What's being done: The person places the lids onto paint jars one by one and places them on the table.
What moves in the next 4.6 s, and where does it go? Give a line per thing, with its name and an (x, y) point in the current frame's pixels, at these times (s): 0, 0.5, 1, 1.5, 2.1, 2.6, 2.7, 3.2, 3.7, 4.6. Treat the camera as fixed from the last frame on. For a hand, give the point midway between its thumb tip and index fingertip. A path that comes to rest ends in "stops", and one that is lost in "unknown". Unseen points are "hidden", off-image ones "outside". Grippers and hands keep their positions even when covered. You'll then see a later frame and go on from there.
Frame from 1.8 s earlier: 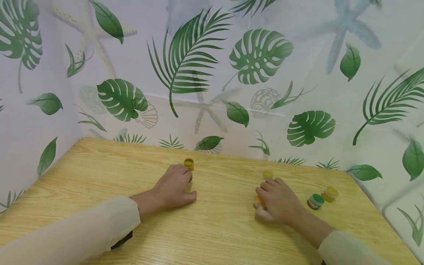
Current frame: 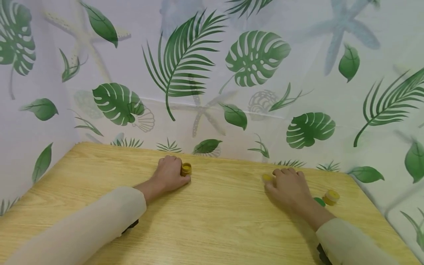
ochre paint jar: (186, 169) (186, 170) (186, 171) (186, 171) (181, 173) (188, 181) (189, 182) (195, 187) stops
ochre jar lid: (267, 177) (267, 178) (267, 179) (267, 179) (265, 182) (263, 191) (262, 192) (257, 195) stops
left hand: (192, 171) (193, 171) (193, 171) (193, 171) (189, 174) (197, 181) (198, 182) (204, 187) stops
right hand: (272, 175) (271, 174) (270, 174) (269, 175) (267, 179) (265, 187) (265, 188) stops

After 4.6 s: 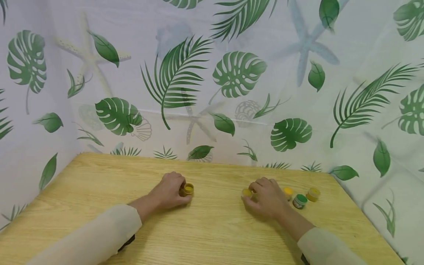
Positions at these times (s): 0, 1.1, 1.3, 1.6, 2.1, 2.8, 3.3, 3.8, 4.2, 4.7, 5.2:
ochre paint jar: (188, 190) (192, 190) (198, 191) (206, 191) (213, 191) (215, 195) (215, 197) (215, 196) (215, 196) (215, 194) (214, 192)
ochre jar lid: (247, 193) (247, 191) (246, 191) (240, 191) (229, 188) (217, 192) (216, 194) (216, 194) (216, 194) (216, 192) (215, 189)
left hand: (195, 188) (200, 189) (205, 189) (212, 189) (217, 190) (219, 194) (220, 195) (220, 194) stops
right hand: (251, 189) (250, 188) (250, 188) (246, 187) (235, 185) (225, 188) (224, 189) (223, 188) stops

